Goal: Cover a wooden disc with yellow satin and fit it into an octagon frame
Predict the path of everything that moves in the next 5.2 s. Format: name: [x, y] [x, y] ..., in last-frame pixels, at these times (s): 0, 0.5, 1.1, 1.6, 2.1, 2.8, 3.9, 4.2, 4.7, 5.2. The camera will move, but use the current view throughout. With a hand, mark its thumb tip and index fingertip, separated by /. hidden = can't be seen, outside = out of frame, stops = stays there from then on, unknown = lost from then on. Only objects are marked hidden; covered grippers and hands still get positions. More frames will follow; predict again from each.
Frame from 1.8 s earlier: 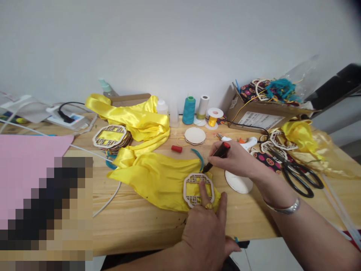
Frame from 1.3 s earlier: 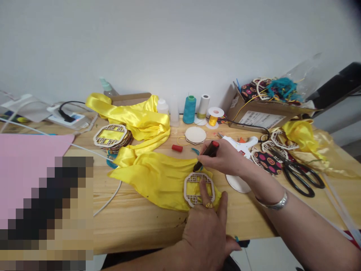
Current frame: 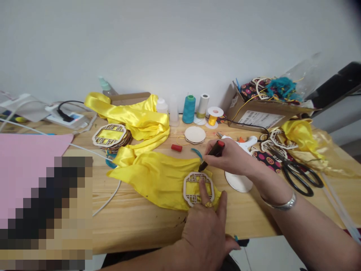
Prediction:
black marker pen with red end: [212, 155] [243, 155] [210, 133] [211, 136] [200, 148] [202, 145] [199, 147] [199, 146] [193, 145] [236, 128]
red marker cap: [177, 148] [177, 148] [177, 148] [174, 142] [171, 135] [171, 134] [173, 135] [175, 136] [172, 133] [221, 123]
left hand: [239, 245]/[224, 192] [242, 245]/[222, 186] [163, 149]/[175, 142] [172, 147]/[181, 142] [174, 135]/[171, 132] [177, 137]/[174, 131] [177, 135]/[178, 138] [180, 137]/[180, 139] [177, 133]/[178, 136] [180, 137]/[184, 134]
right hand: [206, 158]/[207, 161] [231, 157]/[227, 149] [211, 143]/[202, 128] [214, 144]/[208, 132] [202, 159]/[192, 143] [203, 156]/[198, 142] [203, 158]/[195, 146] [201, 157]/[192, 143] [194, 153]/[183, 145] [239, 130]/[234, 125]

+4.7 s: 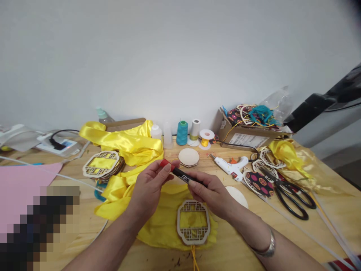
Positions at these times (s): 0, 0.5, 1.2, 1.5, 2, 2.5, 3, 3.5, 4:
black marker pen with red end: [185, 178] [227, 151] [229, 157] stops
red marker cap: [166, 165] [214, 146] [213, 150] stops
left hand: [170, 164]/[172, 166] [174, 168]/[177, 162] [179, 187]/[184, 180] [173, 214]/[177, 210] [176, 224]/[174, 217] [166, 222]/[168, 213] [167, 224]/[170, 216] [167, 222]/[172, 215] [164, 223]/[171, 216]
right hand: [187, 184]/[176, 174] [231, 153]/[226, 148] [213, 196]/[212, 204] [209, 207]/[208, 212] [201, 238]/[199, 204] [210, 228]/[203, 207] [201, 248]/[198, 204] [202, 242]/[197, 205] [201, 241]/[198, 205]

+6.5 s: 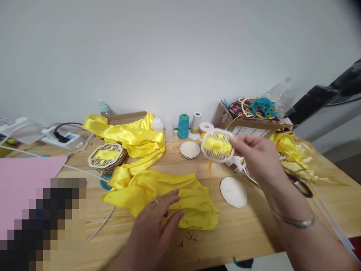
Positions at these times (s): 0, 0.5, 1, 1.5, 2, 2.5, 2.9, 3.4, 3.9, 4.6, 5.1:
wooden octagon lattice frame with cords: [218, 145] [187, 149] stops
yellow satin cloth: [166, 192] [166, 192] [166, 192] [165, 199] stops
large black scissors: [299, 184] [299, 184] [299, 184] [299, 184] [299, 184] [299, 184] [299, 184] [299, 184] [283, 177] [289, 189] [207, 179]
left hand: [179, 210]/[180, 197] [173, 212]/[181, 208] [174, 213]/[182, 210] [154, 230]/[156, 221] [169, 258]/[179, 264] [176, 215]/[204, 215] [173, 196]/[189, 187] [170, 198]/[176, 181] [171, 199]/[172, 180] [183, 212]/[178, 182] [177, 217]/[174, 180]
right hand: [229, 138]/[229, 145] [191, 138]/[193, 137] [197, 144]/[198, 148] [208, 195]/[209, 205] [186, 228]/[185, 234] [190, 223]/[187, 229] [190, 240]/[189, 242] [258, 185]/[258, 190] [290, 186]/[288, 185] [280, 191]/[283, 188] [200, 191]/[202, 185]

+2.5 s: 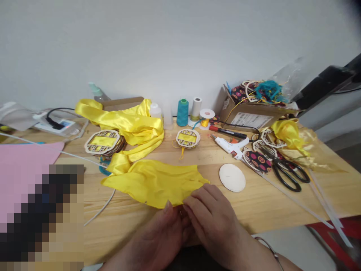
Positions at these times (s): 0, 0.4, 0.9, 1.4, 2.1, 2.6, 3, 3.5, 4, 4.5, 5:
yellow satin cloth: [161, 184] [162, 183] [161, 182] [162, 182] [162, 180] [162, 182] [161, 182] [155, 179] [154, 180] [156, 183] [158, 182]
large black scissors: [284, 166] [284, 166] [284, 166] [281, 164] [289, 173] [205, 163] [204, 163] [228, 185] [222, 203] [220, 216] [215, 221]
left hand: [174, 198]/[202, 198] [172, 181]/[187, 173] [168, 183]/[174, 168] [170, 184]/[171, 166] [181, 195]/[177, 168] [175, 200]/[173, 166] [184, 181]/[183, 165] [175, 173]/[176, 167] [170, 171]/[176, 167] [170, 171]/[177, 168] [160, 169]/[170, 167]
right hand: [188, 205]/[185, 210] [188, 220]/[187, 222] [257, 170]/[256, 175] [288, 172]/[286, 171] [279, 176]/[282, 173] [198, 177]/[201, 170] [196, 177]/[196, 168] [219, 190]/[215, 188] [216, 210]/[212, 205] [209, 220]/[214, 226] [207, 222]/[210, 232]

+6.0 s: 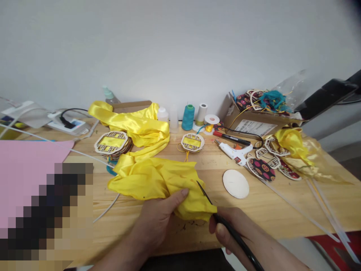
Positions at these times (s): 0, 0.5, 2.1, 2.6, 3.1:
large black scissors: [222, 220] [222, 219] [222, 225] [225, 225] [226, 228]
right hand: [209, 237]/[220, 242] [209, 230]/[220, 242] [213, 241]/[221, 244] [214, 243]/[226, 247] [217, 243]/[226, 249]

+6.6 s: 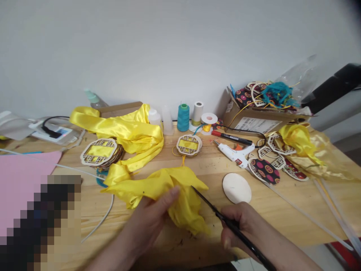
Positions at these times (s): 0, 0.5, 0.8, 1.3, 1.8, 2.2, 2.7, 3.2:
yellow satin cloth: [167, 189] [184, 183] [181, 180] [180, 184] stops
large black scissors: [227, 221] [231, 215] [219, 222] [217, 231] [217, 233] [215, 231] [219, 231] [220, 232]
left hand: [180, 187]/[180, 176] [136, 165]/[182, 162] [177, 186]/[190, 185] [192, 194]/[192, 187] [190, 196]/[191, 192] [194, 203]/[194, 197] [187, 196]/[190, 195] [188, 197]/[185, 188]
right hand: [215, 240]/[227, 244] [230, 230]/[233, 237] [206, 240]/[224, 243] [212, 248]/[225, 253] [216, 246]/[212, 246] [204, 248]/[213, 251] [209, 253]/[220, 254] [208, 252]/[222, 256]

